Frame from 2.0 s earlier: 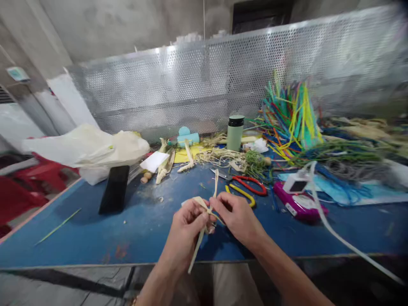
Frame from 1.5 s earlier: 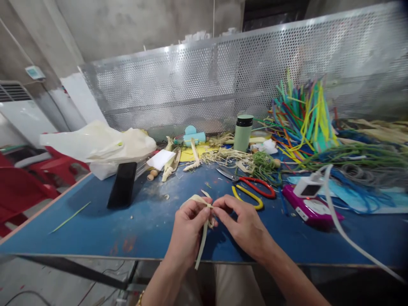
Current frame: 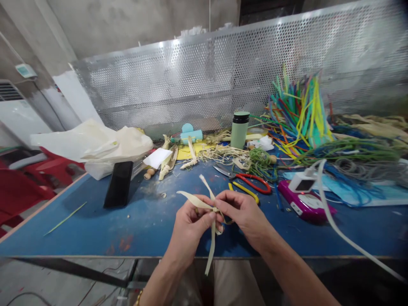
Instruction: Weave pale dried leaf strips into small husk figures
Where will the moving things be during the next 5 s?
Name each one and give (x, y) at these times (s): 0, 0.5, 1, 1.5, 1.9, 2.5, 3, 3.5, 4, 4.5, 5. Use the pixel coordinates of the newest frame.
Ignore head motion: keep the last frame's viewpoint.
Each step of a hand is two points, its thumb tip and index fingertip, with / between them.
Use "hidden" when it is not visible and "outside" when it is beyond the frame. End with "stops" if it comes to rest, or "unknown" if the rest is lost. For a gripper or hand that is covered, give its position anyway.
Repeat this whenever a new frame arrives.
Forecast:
pale woven leaf-strip figure: (214, 210) (215, 212) (213, 215) (207, 204) (211, 208) (210, 210) (209, 209) (213, 210) (211, 214) (208, 213) (213, 214)
left hand: (217, 211)/(214, 205) (223, 215)/(217, 212) (222, 216)/(217, 215) (205, 202)/(205, 199) (212, 208)/(210, 200) (212, 210)/(208, 204) (211, 208)/(207, 203) (216, 212)/(216, 214) (217, 214)/(216, 217) (213, 213)/(212, 221) (221, 219)/(219, 218)
right hand: (213, 200)/(215, 209) (214, 201)/(218, 210) (211, 201)/(216, 210) (212, 222)/(214, 230) (217, 214)/(220, 231) (215, 219)/(223, 237) (216, 222)/(222, 240) (222, 215)/(220, 220) (221, 216)/(219, 225) (216, 217)/(218, 227) (218, 204)/(218, 212)

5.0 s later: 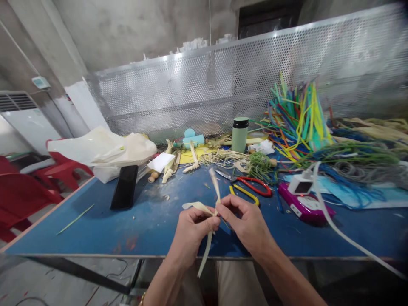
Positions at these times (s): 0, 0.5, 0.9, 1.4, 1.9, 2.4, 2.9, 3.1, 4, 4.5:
pale woven leaf-strip figure: (214, 214) (211, 212) (208, 214) (205, 202) (203, 202) (202, 199) (205, 202) (205, 204) (202, 190) (202, 187)
left hand: (222, 218)/(220, 218) (217, 212)/(216, 217) (214, 215)/(213, 220) (209, 202)/(211, 204) (214, 203)/(213, 211) (209, 198)/(208, 206) (212, 200)/(209, 211) (214, 203)/(208, 214) (205, 182)/(204, 189) (205, 186)/(203, 194)
right hand: (218, 204)/(219, 213) (213, 203)/(217, 215) (209, 201)/(212, 212) (207, 191)/(210, 201) (203, 190)/(208, 198) (197, 187)/(199, 188) (197, 185)/(198, 188) (198, 185)/(198, 189) (204, 190)/(207, 199) (202, 192)/(208, 199)

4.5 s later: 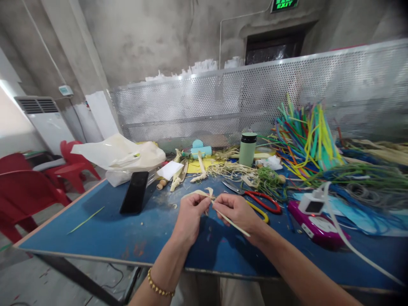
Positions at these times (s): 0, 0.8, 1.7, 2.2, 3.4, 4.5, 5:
pale woven leaf-strip figure: (211, 199) (209, 199) (210, 199) (212, 202) (224, 216) (221, 207) (220, 206)
left hand: (214, 198)/(211, 206) (213, 197)/(209, 205) (215, 202)/(213, 202) (217, 202)/(213, 206) (233, 218)/(233, 226) (227, 205)/(220, 207) (222, 200)/(219, 207)
right hand: (211, 203)/(216, 211) (209, 204)/(216, 213) (216, 201)/(217, 204) (218, 202)/(217, 206) (214, 200)/(214, 205) (220, 190)/(224, 193) (223, 200)/(224, 203)

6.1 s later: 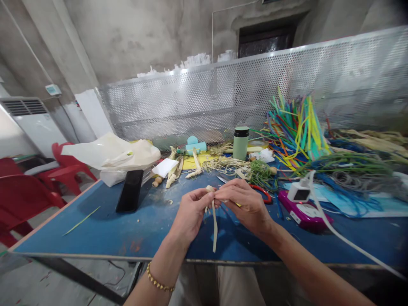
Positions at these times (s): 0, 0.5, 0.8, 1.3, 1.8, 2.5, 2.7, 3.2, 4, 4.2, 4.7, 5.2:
pale woven leaf-strip figure: (212, 196) (212, 197) (212, 198) (213, 197) (211, 196) (217, 197) (218, 199) (219, 199) (218, 199) (213, 198) (210, 194) (210, 193)
left hand: (218, 194)/(218, 193) (219, 193)/(218, 194) (218, 192)/(216, 192) (217, 194)/(215, 191) (216, 191)/(208, 184) (218, 195)/(213, 188) (219, 197)/(215, 191) (220, 199)/(217, 192) (219, 197)/(216, 191) (216, 196)/(211, 188) (210, 190)/(205, 183) (211, 191)/(206, 184)
right hand: (220, 198)/(214, 202) (223, 200)/(217, 206) (227, 203)/(217, 207) (238, 204)/(224, 201) (221, 215)/(209, 210) (224, 197)/(223, 200) (225, 195)/(225, 200) (224, 194)/(226, 199) (224, 195)/(226, 199) (224, 209)/(218, 211) (214, 213)/(217, 207) (220, 207)/(214, 206)

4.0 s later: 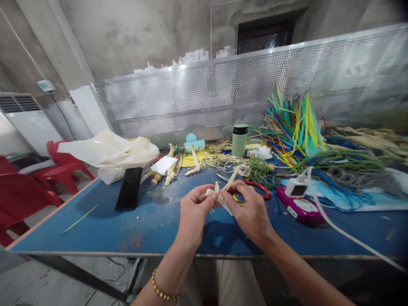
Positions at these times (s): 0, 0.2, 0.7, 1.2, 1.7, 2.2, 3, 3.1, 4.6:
pale woven leaf-strip figure: (218, 196) (213, 194) (210, 190) (210, 189) (212, 193) (212, 195) (214, 193) (213, 191) (217, 196)
left hand: (219, 194)/(216, 187) (216, 192)/(211, 185) (210, 187)/(205, 180) (211, 187)/(205, 181) (213, 188)/(208, 182) (215, 190)/(209, 182) (217, 190)/(211, 183) (216, 191)/(211, 184) (218, 194)/(214, 188)
right hand: (224, 191)/(225, 195) (224, 205)/(219, 207) (214, 208)/(217, 203) (219, 203)/(214, 202) (223, 216)/(206, 210) (219, 211)/(214, 214) (219, 194)/(217, 192) (219, 195)/(218, 198) (220, 191)/(223, 195)

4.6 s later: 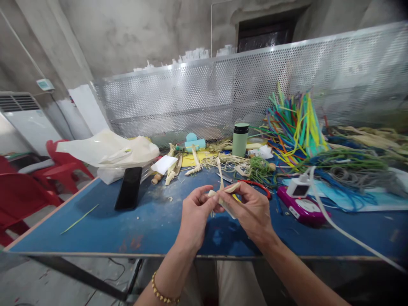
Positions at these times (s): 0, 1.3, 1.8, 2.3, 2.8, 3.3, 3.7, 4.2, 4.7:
pale woven leaf-strip figure: (218, 196) (214, 199) (214, 196) (210, 193) stops
left hand: (219, 195)/(214, 188) (214, 196)/(215, 204) (214, 195)/(212, 203) (212, 192)/(210, 198) (212, 194)/(210, 199) (211, 193)/(209, 200) stops
right hand: (221, 192)/(224, 195) (224, 199)/(222, 203) (220, 199)/(217, 203) (214, 198)/(214, 199) (214, 196)/(215, 202) (215, 196)/(216, 201) (215, 195)/(217, 203) (221, 197)/(217, 200) (220, 198)/(215, 198)

